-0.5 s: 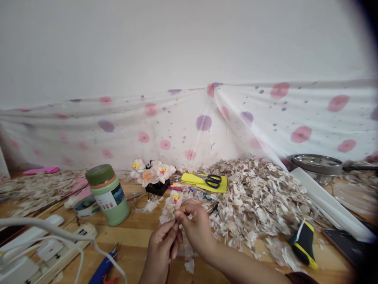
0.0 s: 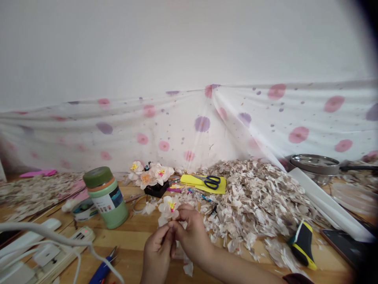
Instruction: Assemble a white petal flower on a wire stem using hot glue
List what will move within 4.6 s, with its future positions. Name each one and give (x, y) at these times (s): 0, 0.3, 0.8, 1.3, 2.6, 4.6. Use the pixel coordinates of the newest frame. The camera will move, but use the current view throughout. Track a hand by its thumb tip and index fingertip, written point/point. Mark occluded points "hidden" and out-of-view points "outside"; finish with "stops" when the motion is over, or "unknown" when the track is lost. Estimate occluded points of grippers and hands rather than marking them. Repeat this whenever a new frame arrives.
white flower on wire stem: (169, 210) (188, 192) (219, 219) (235, 217) (228, 180) (217, 184)
left hand: (175, 227)/(177, 241) (165, 225)/(175, 214) (179, 229)/(179, 224) (195, 211)/(193, 208) (220, 192)/(229, 188) (209, 200)/(220, 200)
right hand: (174, 222)/(174, 232) (181, 203)/(183, 213) (226, 241)/(220, 245) (243, 235)/(235, 240) (234, 191)/(225, 193) (231, 198)/(225, 210)

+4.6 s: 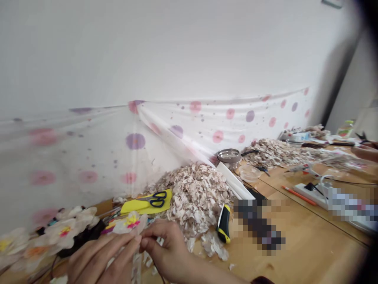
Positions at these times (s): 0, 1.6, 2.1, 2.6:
white flower on wire stem: (131, 224) (150, 209) (146, 224) (119, 210)
right hand: (139, 239)/(135, 255) (156, 219)/(149, 225) (143, 241)/(141, 245) (143, 239)/(144, 238)

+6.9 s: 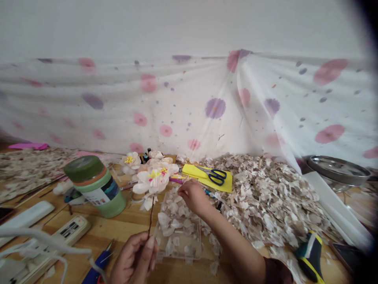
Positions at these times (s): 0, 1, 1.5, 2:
white flower on wire stem: (153, 181) hidden hidden (130, 188)
small white petal: hidden (191, 190) (193, 193) (174, 221)
right hand: (180, 193)/(178, 197) (190, 195)/(192, 197) (190, 200)/(195, 200) (171, 225)/(177, 222)

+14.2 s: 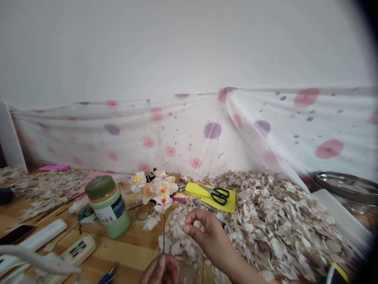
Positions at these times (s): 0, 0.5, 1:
small white petal: (182, 224) (185, 224) (171, 254)
right hand: (183, 227)/(186, 229) (184, 230)/(189, 226) (164, 264)/(173, 262)

